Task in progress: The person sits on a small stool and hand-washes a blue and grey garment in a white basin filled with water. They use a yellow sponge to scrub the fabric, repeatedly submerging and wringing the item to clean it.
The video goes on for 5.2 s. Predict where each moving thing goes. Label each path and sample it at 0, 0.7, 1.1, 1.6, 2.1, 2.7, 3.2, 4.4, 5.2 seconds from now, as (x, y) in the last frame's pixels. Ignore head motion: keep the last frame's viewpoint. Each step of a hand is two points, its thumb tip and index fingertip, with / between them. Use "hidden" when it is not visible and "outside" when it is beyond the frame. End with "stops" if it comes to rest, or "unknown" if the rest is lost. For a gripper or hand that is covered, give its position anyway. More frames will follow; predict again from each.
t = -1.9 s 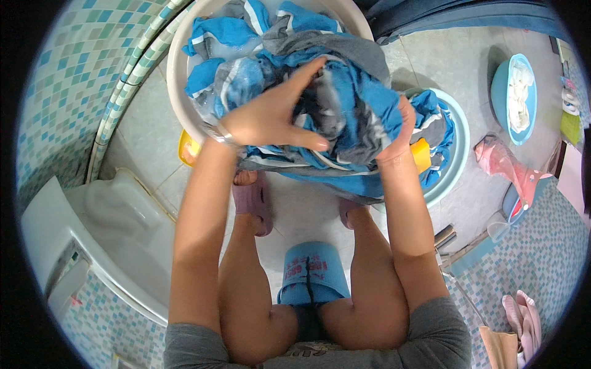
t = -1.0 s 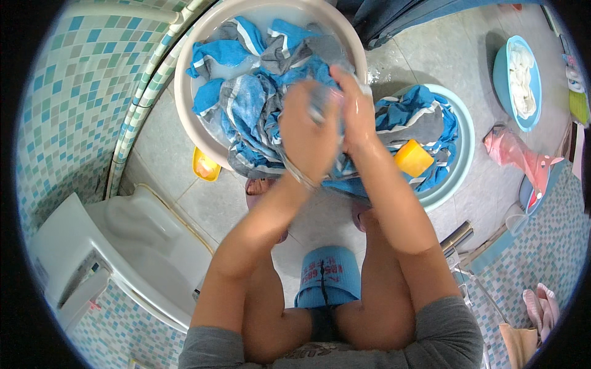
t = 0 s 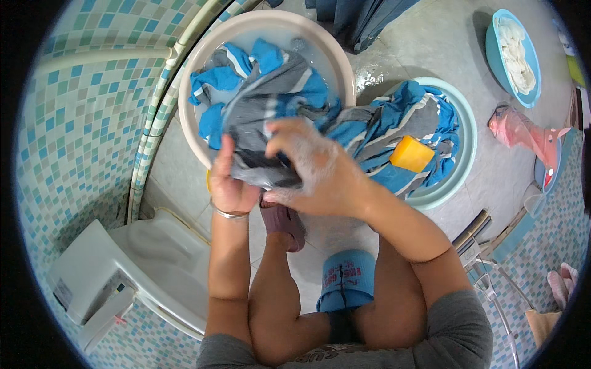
blue and grey striped garment: (282, 115) (297, 116) (314, 125) (314, 130) (322, 129) (291, 134) (303, 121) (315, 124) (311, 125)
left hand: (220, 138)/(246, 120) (334, 75)/(312, 72) (275, 73)/(262, 83) (254, 141)/(247, 131) (278, 143)/(307, 71) (209, 75)/(214, 91) (265, 107)/(266, 88) (276, 104)/(270, 88) (268, 127)/(268, 108)
right hand: (277, 188)/(277, 151) (348, 96)/(342, 102) (358, 115)/(345, 106) (377, 119)/(386, 100) (388, 165)/(389, 132) (357, 148)/(339, 109) (372, 73)/(348, 71) (379, 92)/(370, 78) (366, 96)/(347, 90)

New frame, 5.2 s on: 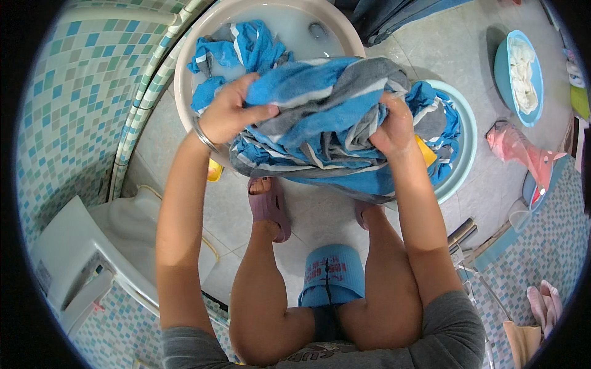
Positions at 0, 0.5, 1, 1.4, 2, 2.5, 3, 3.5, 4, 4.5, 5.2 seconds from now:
blue and grey striped garment: (319, 111) (282, 107) (290, 110) (308, 114) (317, 117) (315, 110) (299, 109) (302, 112) (306, 112) (287, 109) (303, 116)
left hand: (272, 108)/(273, 87) (329, 93)/(332, 62) (317, 60)/(305, 60) (335, 68)/(323, 54) (304, 126)/(285, 111) (278, 120)/(277, 92) (358, 117)/(324, 96) (281, 95)/(281, 109) (318, 138)/(323, 98) (347, 96)/(331, 91) (282, 109)/(269, 98)
right hand: (380, 89)/(360, 80) (337, 81)/(336, 72) (344, 76)/(329, 71) (392, 78)/(355, 76) (390, 110)/(368, 110) (385, 92)/(361, 84) (329, 101)/(335, 78) (306, 149)/(312, 120) (351, 71)/(343, 70) (337, 78)/(325, 88) (321, 86)/(320, 77)

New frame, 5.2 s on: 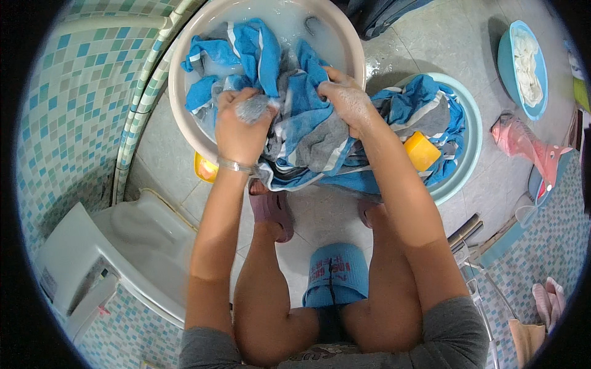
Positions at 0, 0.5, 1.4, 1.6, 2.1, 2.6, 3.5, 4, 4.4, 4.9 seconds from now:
blue and grey striped garment: (300, 115) (282, 100) (298, 109) (282, 103) (297, 98) (330, 104) (336, 105) (315, 91) (309, 97) (319, 110)
left hand: (278, 109)/(264, 98) (336, 98)/(325, 83) (263, 77)/(244, 68) (297, 130)/(271, 99) (372, 114)/(354, 82) (316, 98)/(301, 49) (319, 118)/(300, 106) (297, 85)/(279, 71) (319, 69)/(310, 73) (280, 70)/(255, 67)
right hand: (318, 84)/(317, 74) (332, 75)/(320, 79) (364, 76)/(366, 67) (317, 126)/(335, 83) (363, 85)/(345, 79) (379, 87)/(377, 89) (454, 135)/(423, 80) (334, 107)/(325, 107) (340, 95)/(324, 96) (408, 93)/(368, 83)

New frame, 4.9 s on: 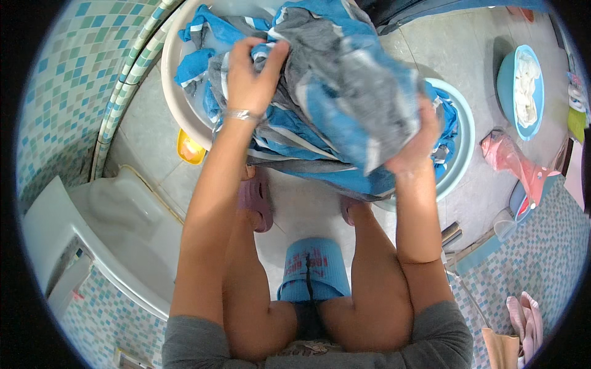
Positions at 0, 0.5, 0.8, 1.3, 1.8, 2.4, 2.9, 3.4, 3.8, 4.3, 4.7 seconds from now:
blue and grey striped garment: (323, 97) (292, 85) (325, 100) (322, 107) (291, 84) (316, 95) (322, 100) (298, 83) (293, 81) (303, 106) (293, 113)
left hand: (288, 50)/(261, 45) (333, 186)/(326, 170) (298, 141)/(290, 105) (255, 123)/(248, 97) (341, 113)/(328, 90) (280, 87)/(274, 90) (273, 107)/(274, 89) (306, 87)/(292, 78) (316, 114)/(305, 103) (275, 219)/(265, 198) (269, 219)/(258, 197)
right hand: (419, 93)/(380, 77) (306, 109)/(327, 97) (417, 128)/(402, 93) (434, 121)/(411, 83) (338, 82)/(327, 87) (389, 85)/(371, 77) (417, 102)/(383, 72) (320, 84)/(308, 90) (319, 93)/(307, 95) (386, 100)/(371, 88) (347, 84)/(345, 82)

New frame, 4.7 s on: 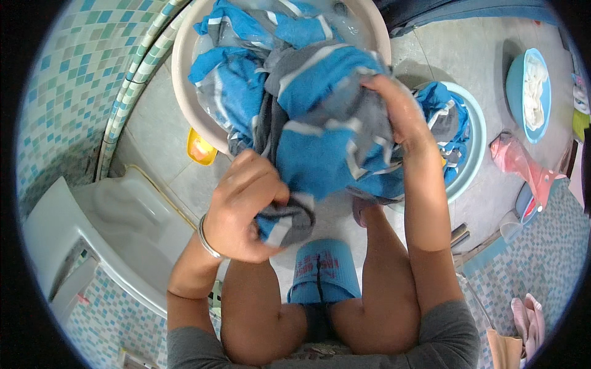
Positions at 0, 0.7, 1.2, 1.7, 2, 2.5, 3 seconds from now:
blue and grey striped garment: (314, 115) (315, 105) (314, 111) (296, 108) (296, 106) (304, 104) (306, 111)
yellow soap bar: (435, 166) (435, 166) (425, 156) (407, 111) (245, 82) (235, 128) hidden
left hand: (291, 226)/(281, 204) (303, 105)/(278, 65) (272, 124)/(252, 105) (194, 140)/(227, 114) (196, 123)/(229, 100) (214, 114)/(254, 96) (238, 121)/(277, 99)
right hand: (367, 86)/(362, 83) (344, 79)/(356, 44) (423, 171)/(443, 131) (369, 119)/(406, 66) (225, 97)/(244, 56) (219, 135)/(241, 98) (278, 57)/(309, 45)

